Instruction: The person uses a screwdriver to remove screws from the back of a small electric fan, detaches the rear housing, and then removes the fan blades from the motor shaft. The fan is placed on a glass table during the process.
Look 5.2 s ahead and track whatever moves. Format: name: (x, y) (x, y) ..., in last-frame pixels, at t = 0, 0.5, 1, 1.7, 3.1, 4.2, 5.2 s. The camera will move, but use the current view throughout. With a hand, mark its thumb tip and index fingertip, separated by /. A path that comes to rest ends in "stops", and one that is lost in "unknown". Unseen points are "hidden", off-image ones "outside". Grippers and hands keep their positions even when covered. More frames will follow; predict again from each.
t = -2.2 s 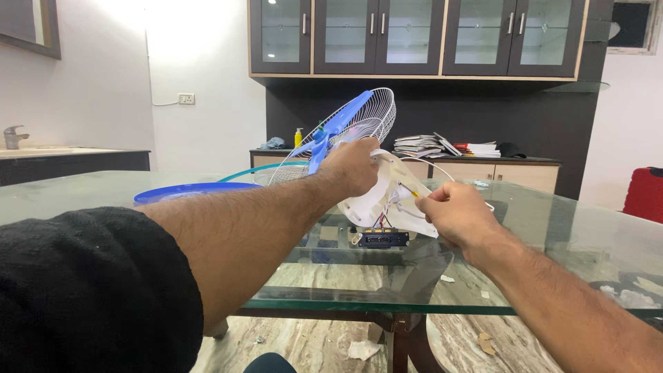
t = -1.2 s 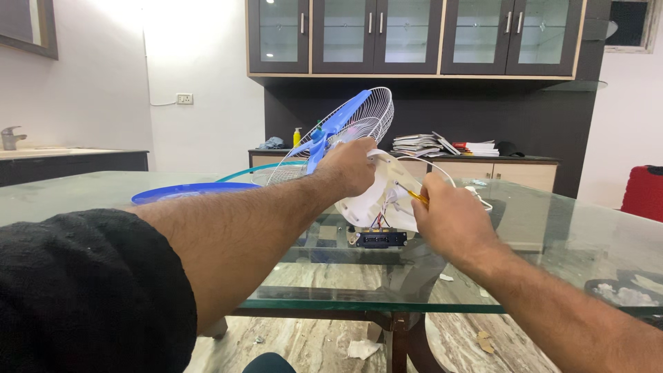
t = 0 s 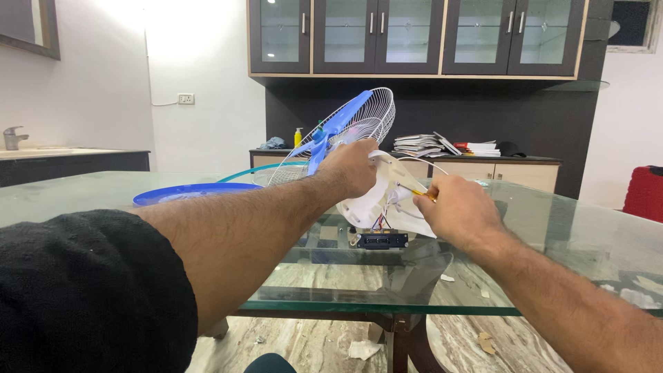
yellow-handled screwdriver: (420, 194) (427, 201) (417, 194) (414, 195) (436, 187) (442, 183) (444, 183)
left hand: (371, 168)/(375, 161) (371, 167)/(375, 158) (371, 169)/(374, 160) (369, 169)/(374, 158) (394, 179)/(391, 155) (402, 181)/(396, 156) (401, 182)/(395, 158)
right hand: (417, 202)/(431, 208) (434, 195)/(419, 214) (416, 200)/(430, 215) (418, 204)/(421, 222) (421, 190)/(426, 202) (423, 187)/(424, 197) (424, 185)/(421, 195)

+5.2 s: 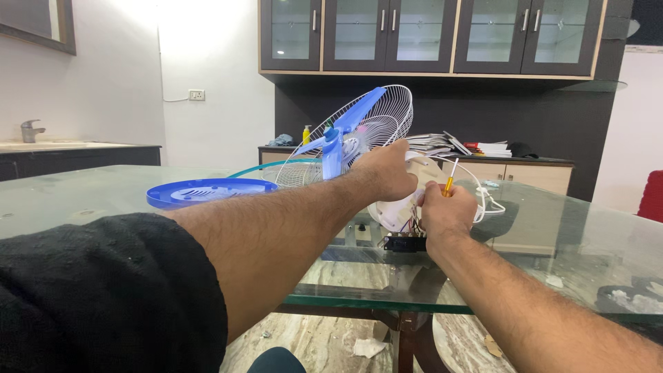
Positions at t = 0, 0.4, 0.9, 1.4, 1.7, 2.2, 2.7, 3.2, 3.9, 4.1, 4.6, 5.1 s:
left hand: (407, 182)/(400, 158) (407, 181)/(400, 157) (405, 180)/(399, 156) (406, 181)/(398, 156) (406, 179)/(401, 154) (404, 179)/(399, 152) (405, 180)/(399, 155) (405, 180)/(398, 156) (405, 179)/(398, 155) (404, 179)/(398, 154) (406, 180)/(398, 152) (407, 176)/(408, 133)

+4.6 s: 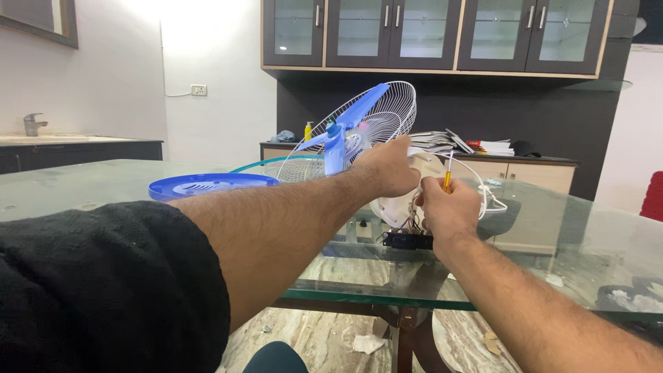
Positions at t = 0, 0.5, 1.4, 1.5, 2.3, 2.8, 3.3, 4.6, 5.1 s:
left hand: (409, 176)/(402, 148) (410, 172)/(412, 128) (407, 163)/(404, 162) (388, 134)/(385, 131) (292, 201)/(287, 207) (289, 206)/(289, 213) (288, 211)/(292, 211) (293, 211)/(291, 213) (293, 208)/(292, 211)
right hand: (425, 183)/(424, 189) (426, 179)/(420, 184) (436, 167)/(425, 178) (436, 167)/(426, 180) (429, 167)/(420, 179) stops

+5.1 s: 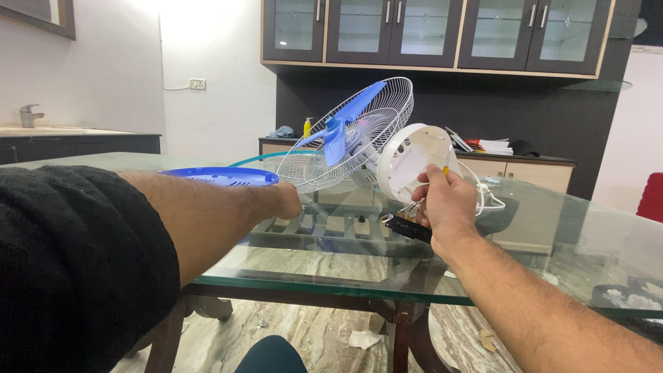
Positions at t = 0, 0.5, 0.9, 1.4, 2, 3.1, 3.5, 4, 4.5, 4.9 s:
yellow-handled screwdriver: (445, 169) (462, 167) (477, 166) (425, 214) (426, 214) (430, 192) (433, 192) (439, 189) (464, 222) (476, 218)
black switch block with white buttons: (409, 229) (409, 229) (409, 229) (406, 234) (399, 219) (410, 191) (414, 191) (411, 197) (429, 212) (443, 216)
left hand: (295, 205)/(293, 207) (317, 164)/(314, 168) (421, 152)/(412, 130) (382, 162)/(384, 155) (375, 162)/(375, 156) (376, 158)/(374, 155) (376, 160)/(374, 157) (377, 158)/(375, 153) (375, 159)/(372, 156) (377, 159)/(372, 158)
right hand: (431, 167)/(421, 180) (449, 161)/(433, 177) (467, 162)/(452, 181) (414, 238)/(423, 208) (403, 224)/(416, 221) (415, 204)/(429, 198) (421, 205)/(442, 206) (410, 183)/(428, 205) (433, 199)/(431, 209) (452, 198)/(439, 209)

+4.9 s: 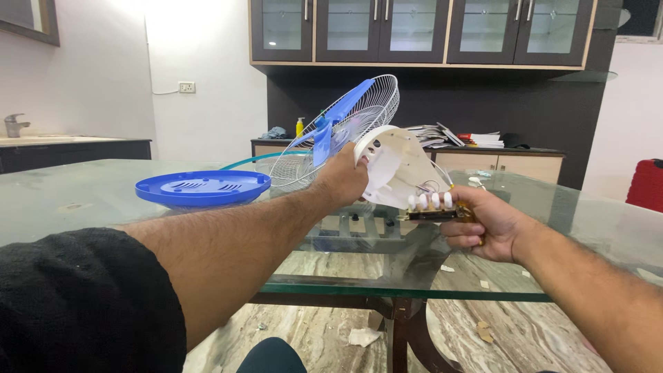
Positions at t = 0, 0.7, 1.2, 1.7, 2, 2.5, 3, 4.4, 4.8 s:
white table fan with blue blades: (366, 142) (363, 142) (367, 144) (366, 144) (364, 142) (369, 144) (376, 148) (386, 155) (401, 155)
yellow-handled screwdriver: (465, 212) (458, 191) (467, 186) (475, 176) (444, 198) (464, 187) (498, 167) (530, 157) (575, 159)
black switch block with white buttons: (433, 211) (410, 224) (565, 214) stops
round blue base cover: (203, 189) (203, 189) (203, 189) (203, 189) (203, 189) (203, 189) (203, 189) (171, 185) (173, 184)
left hand: (366, 157)/(362, 156) (365, 159)/(359, 157) (386, 175)/(366, 166) (369, 196)/(366, 201) (371, 203)/(360, 192) (369, 216)/(362, 195) (410, 198)/(402, 156) (185, 201)/(203, 188) (246, 201)/(255, 181)
right hand: (442, 193)/(429, 205) (438, 198)/(434, 205) (459, 191)/(453, 201) (475, 187)/(466, 192) (435, 208)/(438, 185) (449, 197)/(453, 204) (477, 158)/(481, 161) (510, 163)/(524, 181) (553, 167)/(570, 190)

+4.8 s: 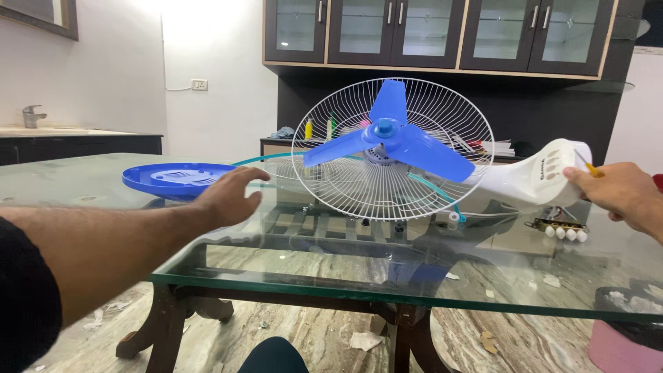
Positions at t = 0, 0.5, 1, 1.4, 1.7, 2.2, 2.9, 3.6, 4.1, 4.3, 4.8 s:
white table fan with blue blades: (412, 159) (427, 161) (434, 160) (441, 164) (439, 165) (411, 161) (400, 162) (398, 162) (403, 152) (406, 149) (406, 163)
yellow-handled screwdriver: (592, 168) (610, 173) (623, 175) (634, 177) (636, 183) (595, 181) (501, 198) (382, 221) (392, 204) (395, 205) (388, 219)
left hand: (257, 198)/(266, 179) (324, 185)/(326, 185) (334, 175)/(330, 178) (350, 174)/(336, 178) (352, 186)/(336, 193) (305, 188)/(301, 193) (299, 204)/(294, 199) (377, 201)/(370, 215) (393, 191)/(375, 215) (391, 191)/(374, 209) (386, 130)/(382, 117)
right hand: (568, 176)/(585, 199) (587, 176)/(604, 198) (598, 177)/(609, 198) (609, 179)/(616, 205) (614, 186)/(622, 209) (571, 182)/(583, 205) (463, 169)/(453, 170) (385, 227)/(385, 228) (379, 211)/(394, 219) (385, 208)/(394, 216) (383, 225)/(392, 235)

